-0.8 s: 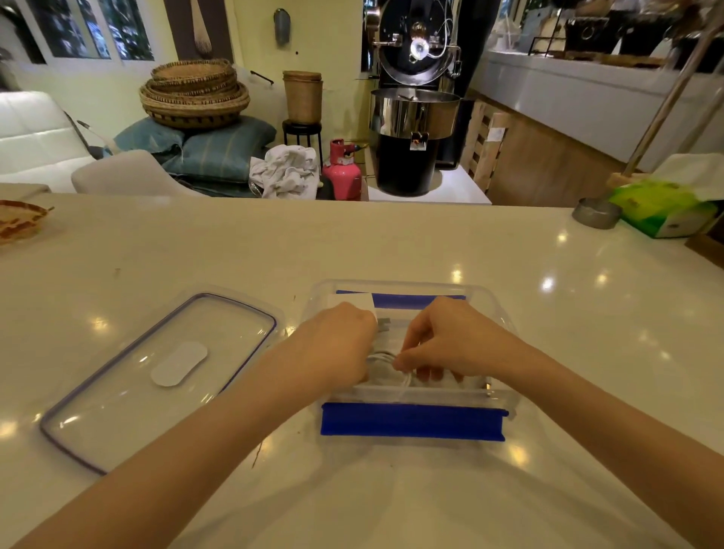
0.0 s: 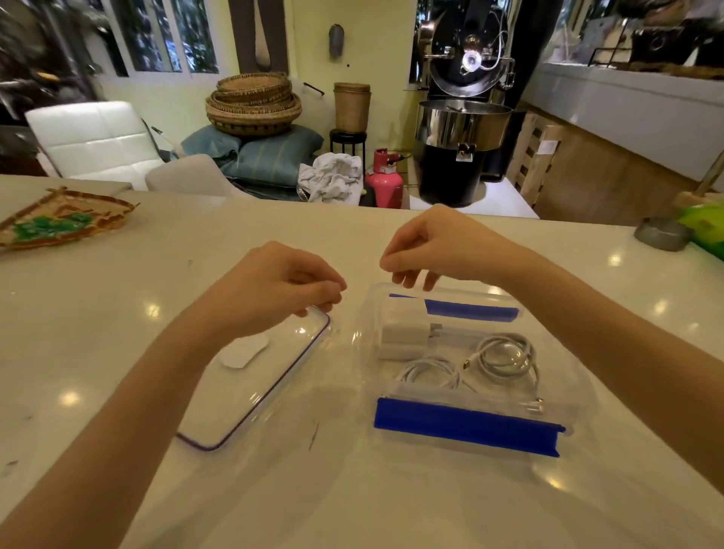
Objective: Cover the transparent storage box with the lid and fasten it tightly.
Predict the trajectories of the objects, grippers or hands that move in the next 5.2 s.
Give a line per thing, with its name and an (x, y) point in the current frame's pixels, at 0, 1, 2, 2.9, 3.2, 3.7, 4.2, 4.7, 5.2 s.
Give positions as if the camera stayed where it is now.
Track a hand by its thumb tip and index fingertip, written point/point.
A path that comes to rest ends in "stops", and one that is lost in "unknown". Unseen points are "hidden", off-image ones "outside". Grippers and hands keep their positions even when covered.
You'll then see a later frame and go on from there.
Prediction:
clear plastic lid with blue seal: (251, 379) (240, 329) (487, 230) (492, 339) (495, 344) (492, 343) (483, 339) stops
left hand: (342, 284)/(355, 286) (190, 291)/(190, 274) (411, 242)/(413, 200) (438, 389)/(433, 351) (434, 399)/(434, 355) (450, 436)/(443, 361) (429, 438)/(454, 360) (429, 434)/(450, 360) (436, 442)/(453, 361)
right hand: (381, 261)/(380, 267) (322, 252)/(319, 260) (591, 200)/(555, 217) (578, 339)/(575, 309) (589, 355)/(582, 323) (542, 287)/(534, 273) (477, 295)/(472, 306) (477, 286)/(466, 278) (477, 285)/(467, 278)

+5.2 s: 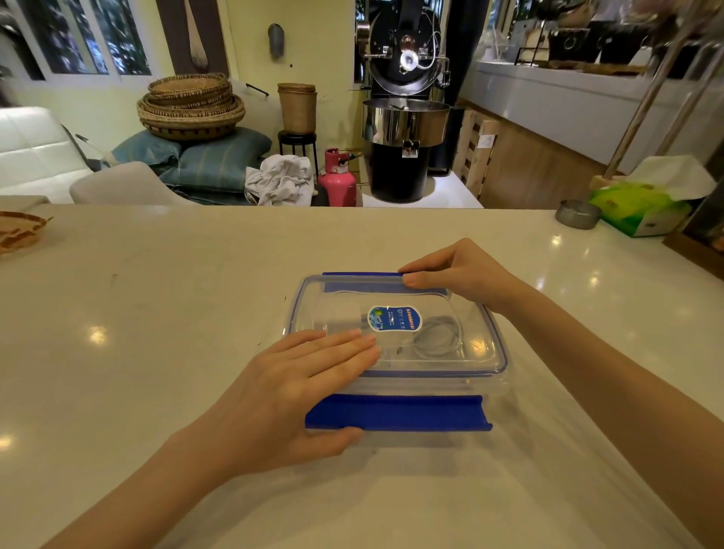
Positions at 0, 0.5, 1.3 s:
left hand: (365, 429)/(378, 349) (353, 437)/(377, 349) (364, 399)/(375, 348)
right hand: (405, 275)/(396, 269) (407, 277)/(398, 265) (428, 404)/(416, 354)

